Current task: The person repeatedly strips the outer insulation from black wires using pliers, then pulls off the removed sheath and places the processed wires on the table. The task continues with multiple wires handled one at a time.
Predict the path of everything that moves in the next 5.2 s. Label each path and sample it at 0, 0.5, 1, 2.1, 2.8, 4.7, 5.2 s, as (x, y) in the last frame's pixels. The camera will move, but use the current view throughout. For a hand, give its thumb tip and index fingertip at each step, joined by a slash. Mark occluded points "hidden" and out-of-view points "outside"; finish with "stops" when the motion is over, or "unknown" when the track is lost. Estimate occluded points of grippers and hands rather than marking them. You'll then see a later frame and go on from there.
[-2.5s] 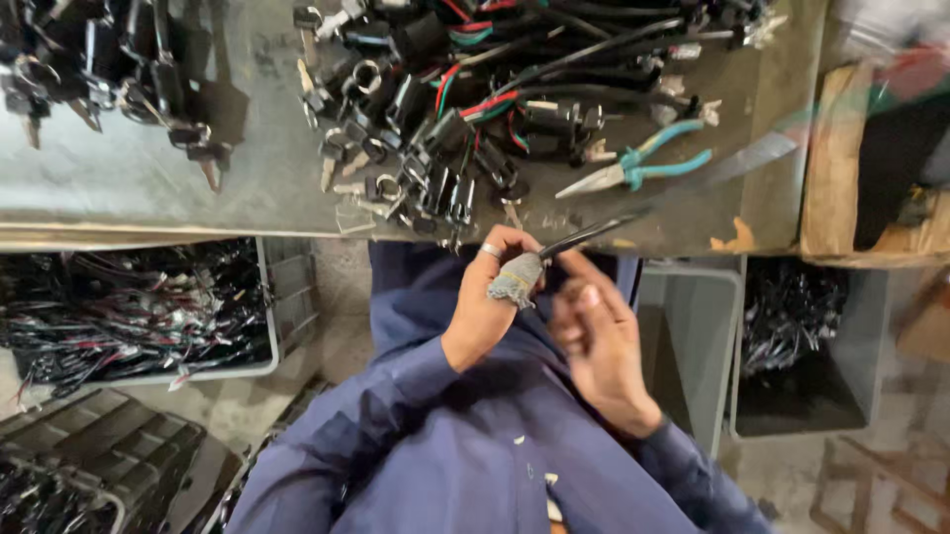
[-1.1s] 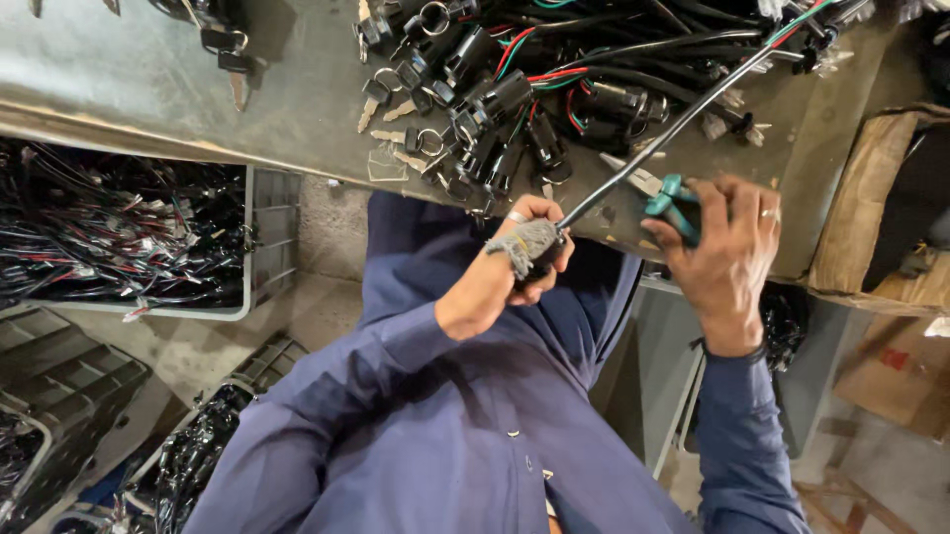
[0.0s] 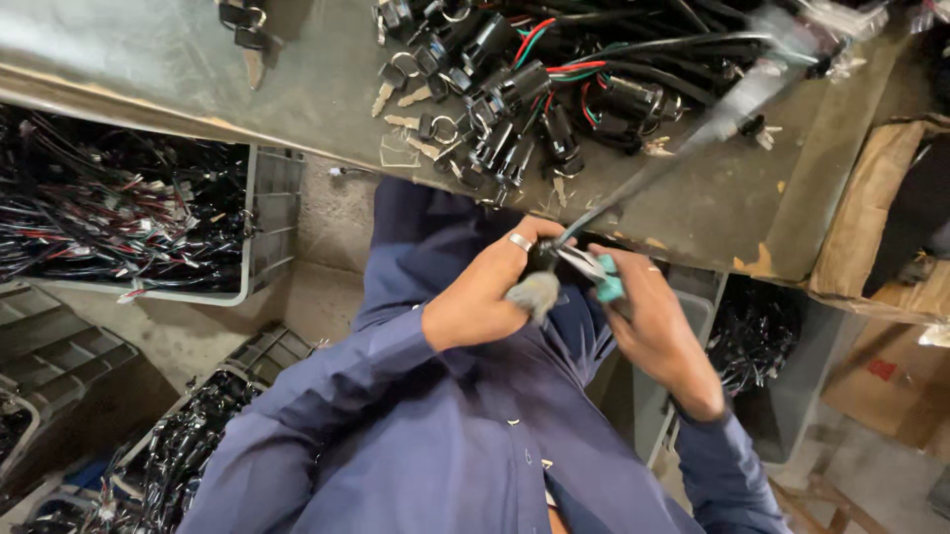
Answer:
teal-handled needle-nose pliers: (598, 273) (594, 264) (587, 270) (582, 292) (572, 293) (693, 156) (685, 168)
black ignition switch with cable: (542, 258) (546, 252) (540, 250) (557, 264) (530, 254) outside outside
left hand: (550, 290)/(568, 243) (543, 273)/(550, 245) (555, 263)/(550, 247) (556, 289)/(570, 248) (521, 285)/(535, 212) unknown
right hand: (607, 300)/(599, 248) (612, 290)/(605, 251) (600, 294)/(593, 260) (553, 292)/(566, 267) (560, 302)/(577, 294) (755, 164)/(727, 145) outside/(925, 105)

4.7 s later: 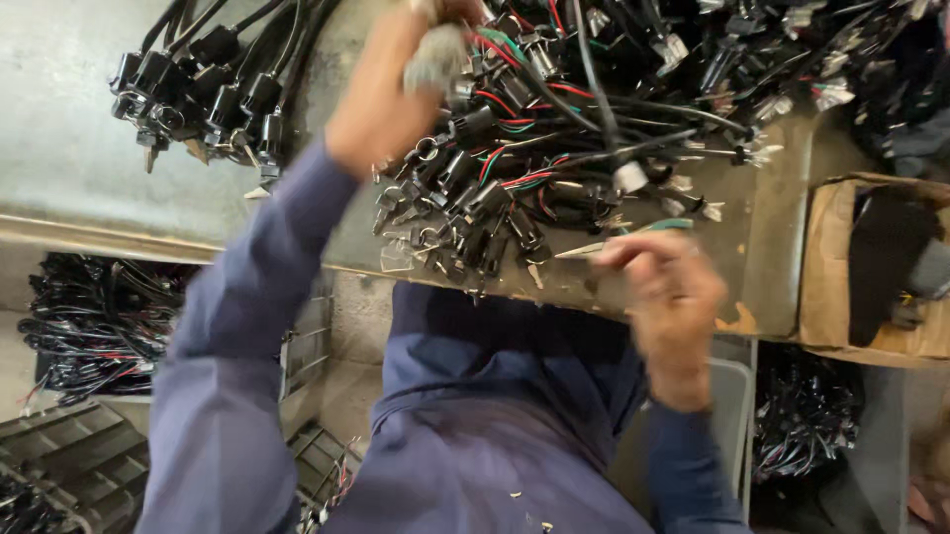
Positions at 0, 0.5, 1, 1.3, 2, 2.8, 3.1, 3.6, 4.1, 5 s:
teal-handled needle-nose pliers: (623, 242) (618, 252) (618, 252) (618, 252) (618, 252) (618, 252) (618, 252) (618, 252) (618, 252) (601, 365)
black ignition switch with cable: hidden (552, 345) (540, 375) (549, 352) (542, 346) (535, 335) (549, 347) (553, 350) (553, 350) (542, 365)
right hand: (664, 244)/(646, 231) (821, 182)/(791, 182) (899, 277)/(832, 289) (633, 313)/(604, 303) (571, 347)/(579, 342) (540, 378)/(544, 339) (568, 367)/(566, 346) (575, 372)/(579, 349) (608, 321)/(629, 283) (613, 384)/(600, 344)

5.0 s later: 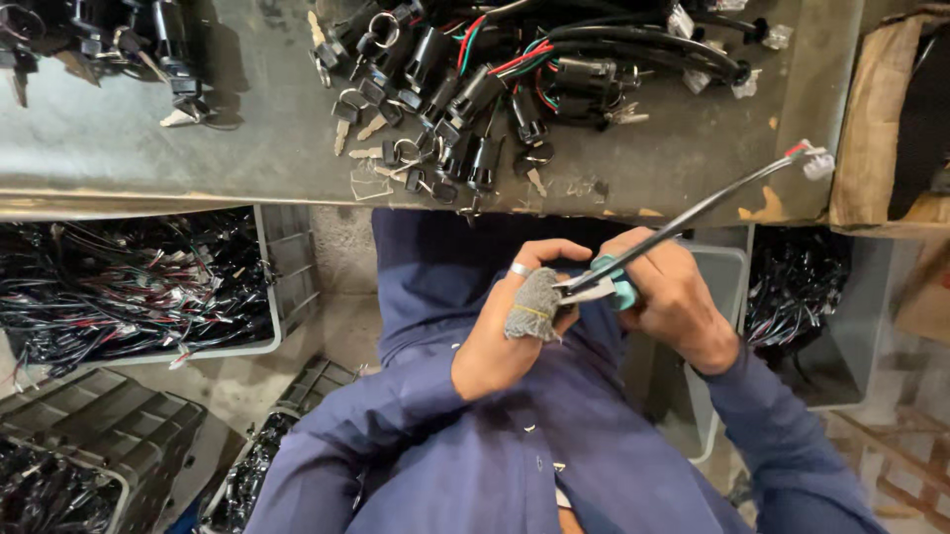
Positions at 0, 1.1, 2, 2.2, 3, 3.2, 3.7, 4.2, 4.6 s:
teal-handled needle-nose pliers: (609, 282) (585, 263) (545, 272) (553, 280) (612, 166) (622, 156) (675, 129) stops
black ignition switch with cable: (546, 294) (532, 259) (498, 251) (518, 269) (381, 104) (338, 52) outside stops
black ignition switch with cable: (475, 96) (475, 96) (475, 96) (475, 96) (472, 88) (481, 88) (546, 293) (554, 297) (536, 297)
left hand: (567, 300)/(575, 259) (550, 272)/(541, 254) (490, 273)/(495, 224) (511, 293)/(527, 250) (463, 110)/(470, 47) (487, 111)/(504, 57) (564, 295)/(574, 269) (573, 299)/(580, 285) (551, 300)/(559, 276)
right hand: (617, 298)/(604, 257) (610, 281)/(583, 243) (546, 296)/(549, 262) (539, 284)/(544, 261) (625, 202)/(635, 154) (647, 188)/(651, 146) (919, 147)/(841, 160) (949, 176)/(860, 190) (717, 241)/(667, 257)

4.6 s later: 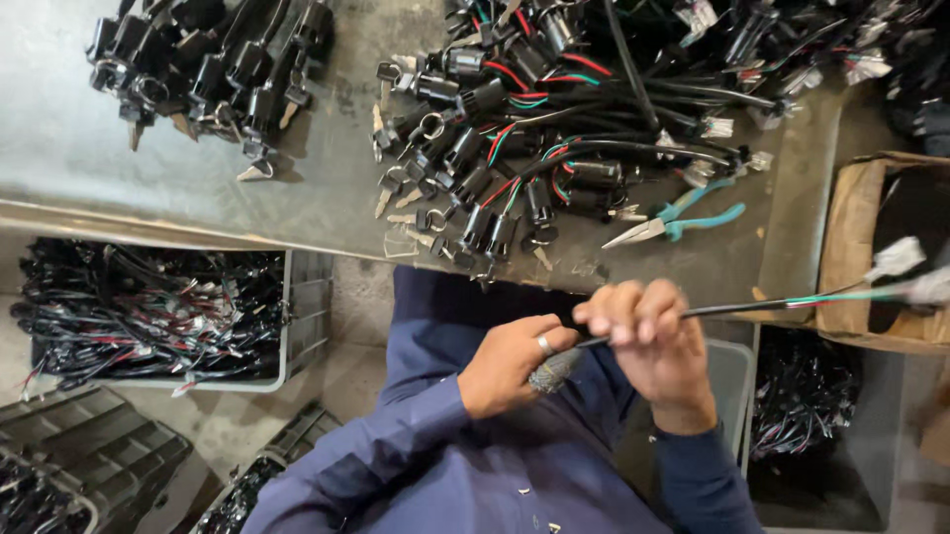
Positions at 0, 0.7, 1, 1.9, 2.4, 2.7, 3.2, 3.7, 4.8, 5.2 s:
teal-handled needle-nose pliers: (668, 223) (668, 223) (668, 223) (668, 223) (668, 223) (690, 237) (576, 360) (604, 338) (591, 348) (588, 352)
black ignition switch with cable: (549, 356) (558, 317) (563, 333) (550, 337) (548, 342) (519, 326) (536, 320) (545, 337) (544, 326) (534, 324)
left hand: (563, 362)/(571, 340) (572, 338)/(575, 298) (574, 352)/(585, 311) (575, 341)/(580, 308) (555, 318)/(556, 300) (531, 305)/(530, 299) (555, 332)/(559, 299) (560, 343)/(568, 301) (548, 338)/(547, 309) (526, 343)/(536, 306)
right hand: (710, 318)/(668, 329) (597, 322)/(606, 313) (577, 325)/(584, 319) (569, 356)/(561, 335) (584, 339)/(585, 312) (661, 254)/(700, 216) (565, 401)/(566, 355) (604, 353)/(593, 317) (602, 369)/(586, 337) (589, 365)/(593, 348)

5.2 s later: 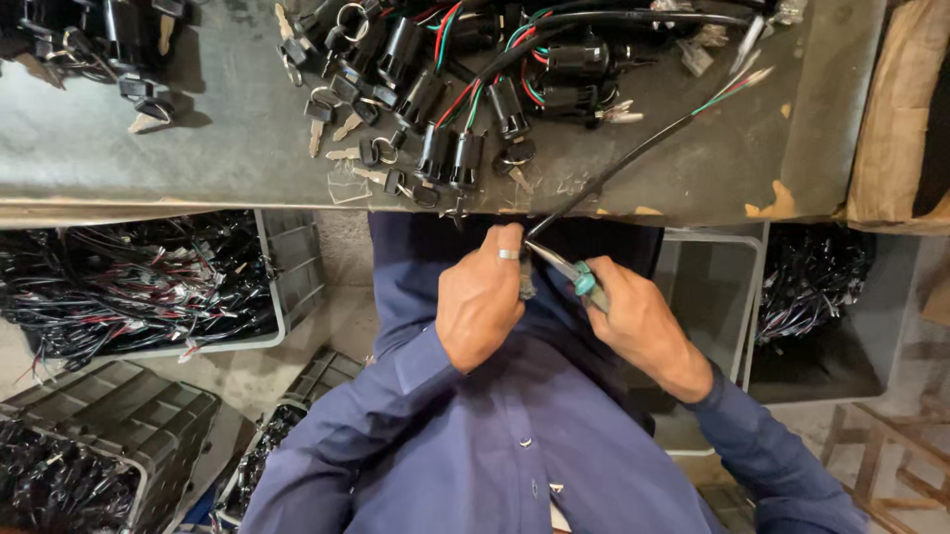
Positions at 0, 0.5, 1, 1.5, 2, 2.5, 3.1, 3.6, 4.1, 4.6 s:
teal-handled needle-nose pliers: (580, 277) (570, 282) (580, 292) (576, 293) (636, 140) (608, 185) (615, 142) stops
black ignition switch with cable: (517, 255) (516, 259) (538, 303) (533, 278) (325, 103) outside stops
black ignition switch with cable: (466, 159) (466, 159) (466, 159) (466, 159) (466, 159) (492, 127) (559, 306) (551, 313) (540, 280) (563, 272)
left hand: (510, 277)/(516, 235) (513, 284)/(521, 228) (552, 325)/(577, 269) (522, 318)/(529, 240) (347, 115)/(333, 26) (508, 133)/(511, 97) (582, 311)/(585, 286) (586, 313)/(595, 289) (556, 288)/(565, 272) (558, 283)/(570, 266)
right hand: (583, 291)/(586, 272) (576, 305)/(570, 276) (557, 292)/(549, 277) (569, 310)/(581, 292) (643, 190)/(660, 129) (639, 206)/(631, 161) outside/(894, 218) outside/(938, 242) (867, 210)/(794, 172) (686, 271)/(661, 275)

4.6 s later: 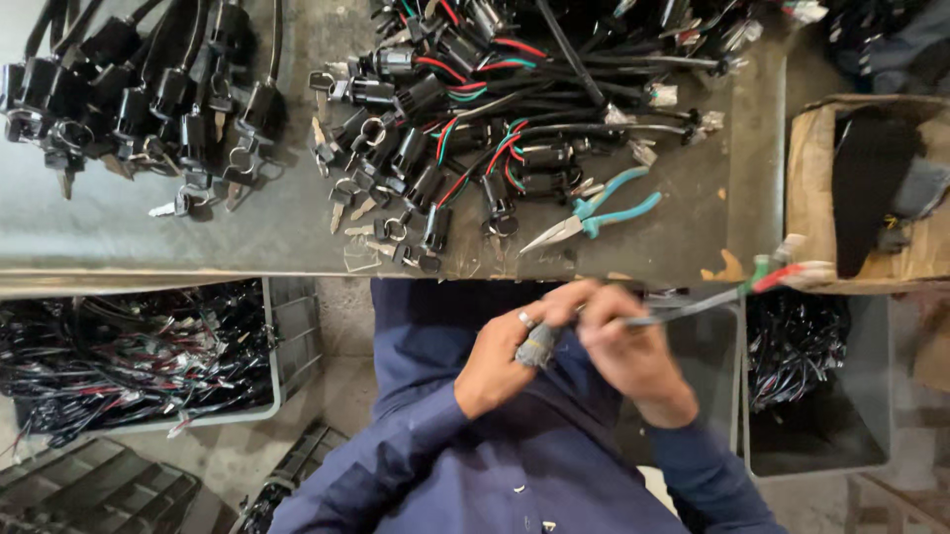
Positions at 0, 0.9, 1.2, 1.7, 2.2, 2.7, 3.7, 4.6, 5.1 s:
teal-handled needle-nose pliers: (585, 218) (585, 218) (585, 218) (585, 218) (585, 218) (585, 218) (578, 328) (561, 326) (551, 327)
black ignition switch with cable: (546, 326) (544, 325) (549, 337) (514, 310) (528, 318) (542, 327) (514, 343) (502, 318) (495, 312)
left hand: (545, 339)/(555, 323) (551, 351)/(558, 304) (546, 360)/(565, 313) (522, 312)/(526, 285) (549, 323)/(546, 282) (560, 322)/(553, 288) (541, 346)/(539, 298) (520, 328)/(515, 313) (490, 337)/(487, 300)
right hand: (643, 319)/(626, 325) (568, 330)/(573, 314) (570, 333)/(587, 288) (548, 338)/(537, 308) (547, 342)/(543, 317) (553, 311)/(566, 288) (580, 333)/(567, 303) (583, 345)/(564, 310) (555, 343)/(559, 325)

